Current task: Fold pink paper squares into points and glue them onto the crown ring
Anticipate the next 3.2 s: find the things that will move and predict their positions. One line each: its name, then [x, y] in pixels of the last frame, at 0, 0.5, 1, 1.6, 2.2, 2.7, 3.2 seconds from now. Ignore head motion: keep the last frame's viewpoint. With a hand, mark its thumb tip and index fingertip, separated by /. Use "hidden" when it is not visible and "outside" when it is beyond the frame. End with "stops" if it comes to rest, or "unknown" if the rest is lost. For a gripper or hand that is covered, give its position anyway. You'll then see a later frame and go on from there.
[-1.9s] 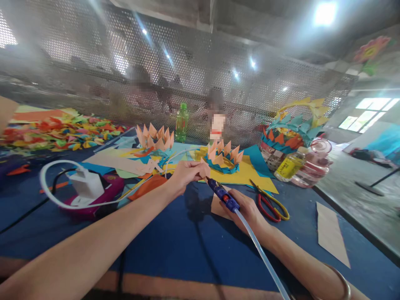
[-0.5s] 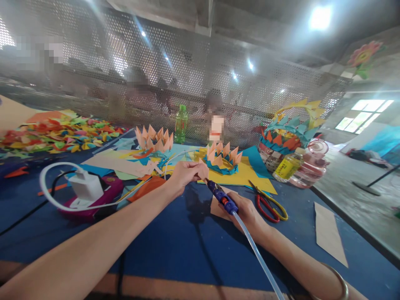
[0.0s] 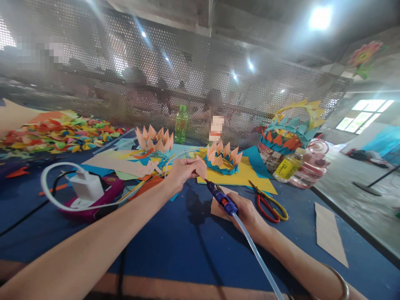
blue hot glue gun: [222, 197] [222, 198] [238, 199] [316, 217] [311, 218] [316, 218] [321, 218]
folded pink paper point: [201, 168] [199, 167] [198, 163] [201, 164] [200, 165] [199, 164] [192, 157]
left hand: [216, 162]/[218, 164] [216, 159]/[217, 162] [215, 157]/[215, 158] [216, 159]/[216, 160] [216, 161]/[217, 161] [217, 158]/[216, 159] [210, 149]/[210, 150]
right hand: [238, 206]/[240, 209] [239, 207]/[239, 209] [259, 209]/[257, 201] [336, 229]/[334, 219] [339, 225]/[331, 208] [254, 170]/[250, 164] [235, 171]/[236, 167]

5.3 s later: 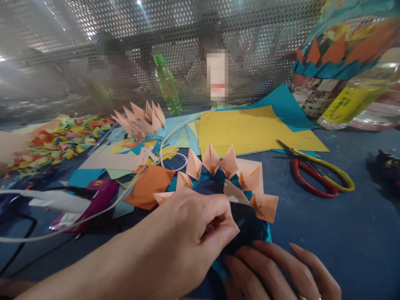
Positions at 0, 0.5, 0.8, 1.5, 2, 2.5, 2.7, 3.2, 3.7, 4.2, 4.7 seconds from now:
folded pink paper point: [230, 230] [234, 237] [234, 237] [227, 234] [225, 235] [226, 245] [225, 250] [223, 253] [228, 267] [218, 254] [217, 246]
blue paper crown ring with pink points: hidden hidden hidden [215, 209] [213, 212] [215, 212] [215, 215] [211, 218] [212, 224] [207, 246] [188, 257]
left hand: [245, 224]/[239, 244] [251, 233]/[231, 253] [251, 231]/[241, 255] [251, 238]/[235, 249] [250, 237]/[235, 251] [260, 240]/[229, 257] [265, 240]/[230, 254] [265, 244]/[254, 258] [286, 274]/[270, 269] [243, 186]/[239, 200] unknown

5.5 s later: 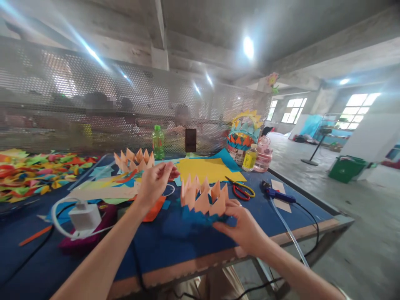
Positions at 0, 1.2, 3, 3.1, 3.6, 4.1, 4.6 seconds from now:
blue paper crown ring with pink points: [204, 203] [198, 164] [201, 163] stops
left hand: [187, 162]/[189, 169] [196, 176]/[195, 185] [206, 193]/[207, 197] [207, 192]/[207, 196] [204, 189]/[204, 192] stops
right hand: [227, 225]/[226, 222] [217, 169]/[219, 164] [220, 135]/[222, 132] [219, 136]/[222, 133] [227, 205]/[218, 195] [231, 201]/[225, 200] [229, 199]/[229, 202]

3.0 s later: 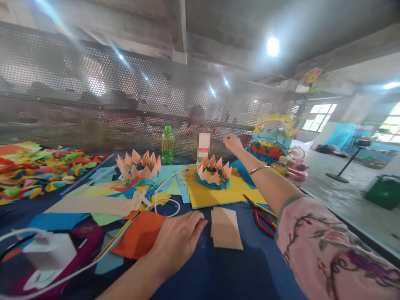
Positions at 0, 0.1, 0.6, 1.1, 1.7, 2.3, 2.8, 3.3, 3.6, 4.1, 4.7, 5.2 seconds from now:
pink paper square: [226, 228] [226, 228] [226, 228] [220, 218] [221, 222] [208, 226] [209, 222] [214, 224] [214, 226] [214, 230] stops
left hand: [217, 220]/[217, 224] [218, 220]/[218, 224] [215, 215]/[215, 216] [214, 214]/[213, 217] [213, 217]/[215, 218] [227, 231]/[221, 233] [229, 228]/[223, 232] [232, 224]/[231, 233] [238, 240]/[236, 224] [237, 240]/[236, 232] stops
right hand: [237, 140]/[240, 137] [237, 142]/[240, 138] [245, 244]/[232, 223] [250, 234]/[241, 228] [248, 232]/[246, 234] [237, 223]/[239, 237] [250, 224]/[242, 209] [239, 226]/[244, 238] [243, 224]/[254, 237] [242, 225]/[254, 237] [238, 229]/[236, 219] [236, 231]/[234, 232]

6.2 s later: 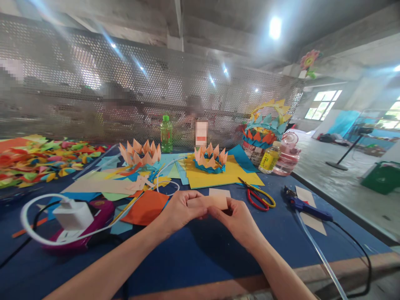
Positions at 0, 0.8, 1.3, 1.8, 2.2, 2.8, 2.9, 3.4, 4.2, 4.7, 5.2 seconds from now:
pink paper square: [208, 203] [215, 194] [209, 200] [207, 198] [203, 195] [208, 202] [209, 202] [214, 199] [217, 195] [212, 199] [207, 192]
left hand: [226, 211]/[222, 208] [219, 200]/[210, 195] [227, 211]/[226, 207] [224, 207]/[224, 202] [219, 204]/[216, 201] [225, 213]/[224, 209] [225, 214]/[225, 212] [222, 206]/[220, 205] [215, 197]/[209, 198] [223, 203]/[220, 201] [217, 197]/[211, 200]
right hand: [223, 208]/[220, 206] [233, 197]/[232, 195] [226, 204]/[224, 201] [229, 201]/[231, 209] [233, 198]/[235, 206] [224, 208]/[226, 211] [224, 209]/[227, 214] [229, 204]/[230, 214] [231, 200]/[229, 206] [228, 204]/[229, 213] [243, 191]/[242, 192]

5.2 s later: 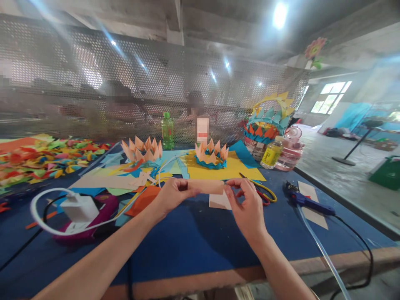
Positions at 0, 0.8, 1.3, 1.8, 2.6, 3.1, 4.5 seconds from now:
pink paper square: [207, 187] [210, 196] [213, 202] [212, 205] [210, 209] [210, 207] [220, 230]
left hand: [217, 191]/[211, 194] [221, 193]/[222, 196] [221, 198]/[218, 204] [224, 202]/[214, 207] [221, 196]/[212, 201] [221, 192]/[211, 199] [224, 235]/[231, 240]
right hand: [243, 186]/[241, 186] [234, 193]/[231, 199] [225, 199]/[230, 202] [231, 197]/[230, 204] [227, 199]/[226, 206] [225, 200]/[233, 200] [248, 230]/[239, 235]

